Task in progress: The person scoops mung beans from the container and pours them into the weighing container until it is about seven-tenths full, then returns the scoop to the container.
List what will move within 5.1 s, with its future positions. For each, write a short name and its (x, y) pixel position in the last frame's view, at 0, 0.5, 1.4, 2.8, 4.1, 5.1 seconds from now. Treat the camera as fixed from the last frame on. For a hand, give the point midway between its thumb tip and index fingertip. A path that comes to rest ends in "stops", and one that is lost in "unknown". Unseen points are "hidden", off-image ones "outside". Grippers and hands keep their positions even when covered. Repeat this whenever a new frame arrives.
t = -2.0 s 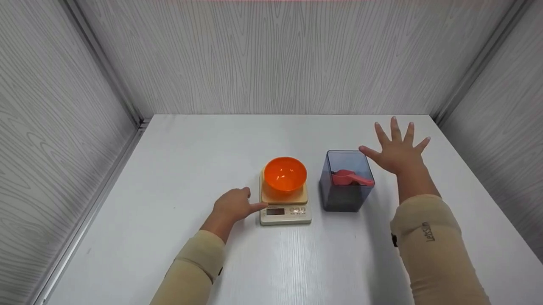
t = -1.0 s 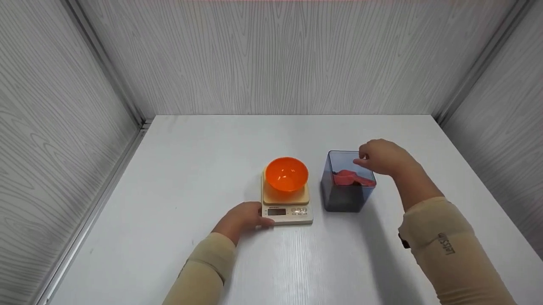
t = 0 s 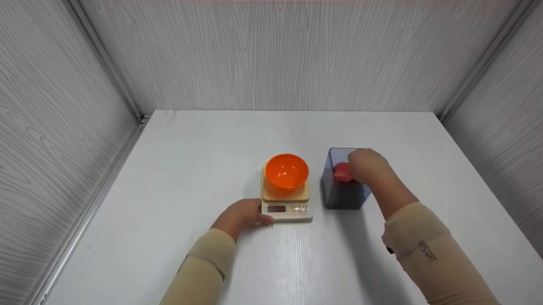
right hand: (353, 165) (357, 162) (351, 176) (345, 175) (345, 175) (359, 170)

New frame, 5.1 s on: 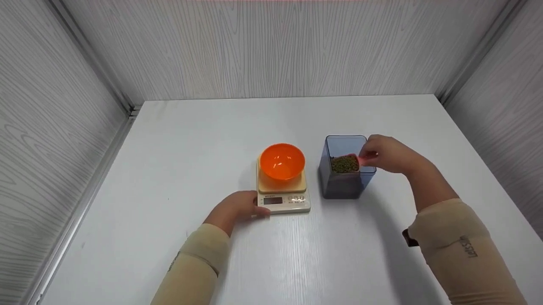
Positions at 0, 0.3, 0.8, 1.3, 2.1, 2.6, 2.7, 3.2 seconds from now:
red plastic scoop: (350, 164) (351, 163) (354, 162) (356, 160) (358, 157) (351, 150) (346, 148) (320, 148)
right hand: (357, 158) (361, 158) (366, 158) (369, 156) (371, 155) (363, 147) (359, 145) (333, 145)

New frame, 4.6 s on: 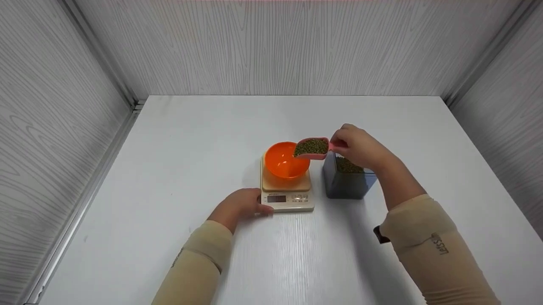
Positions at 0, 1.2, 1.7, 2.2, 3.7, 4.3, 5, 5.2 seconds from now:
red plastic scoop: (316, 148) (317, 147) (318, 147) (317, 147) (315, 145) (314, 145) (327, 140) (339, 136)
right hand: (328, 144) (329, 143) (330, 143) (330, 142) (328, 139) (325, 140) (340, 135) (354, 132)

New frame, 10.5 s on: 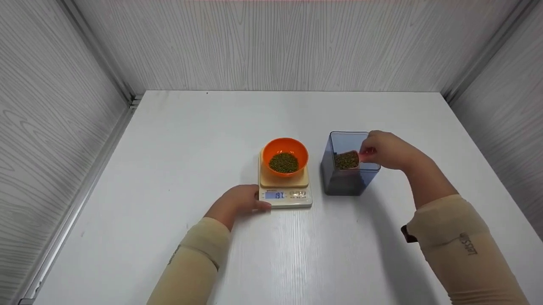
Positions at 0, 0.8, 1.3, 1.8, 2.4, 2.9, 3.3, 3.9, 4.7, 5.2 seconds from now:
red plastic scoop: (350, 159) (355, 159) (359, 157) (362, 156) (363, 155) (362, 154) (358, 142) (325, 144) (320, 144) (319, 143)
right hand: (358, 155) (367, 155) (372, 153) (375, 153) (374, 154) (375, 153) (370, 142) (339, 141) (333, 140) (332, 139)

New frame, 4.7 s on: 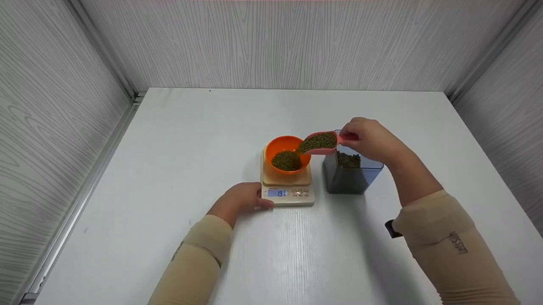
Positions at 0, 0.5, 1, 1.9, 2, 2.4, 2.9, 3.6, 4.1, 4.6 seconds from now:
red plastic scoop: (323, 142) (322, 142) (322, 141) (318, 144) (317, 144) (316, 144) (317, 142) (320, 141) (315, 140) (309, 141)
right hand: (336, 138) (336, 137) (334, 136) (330, 138) (330, 138) (329, 138) (330, 137) (334, 136) (327, 136) (322, 136)

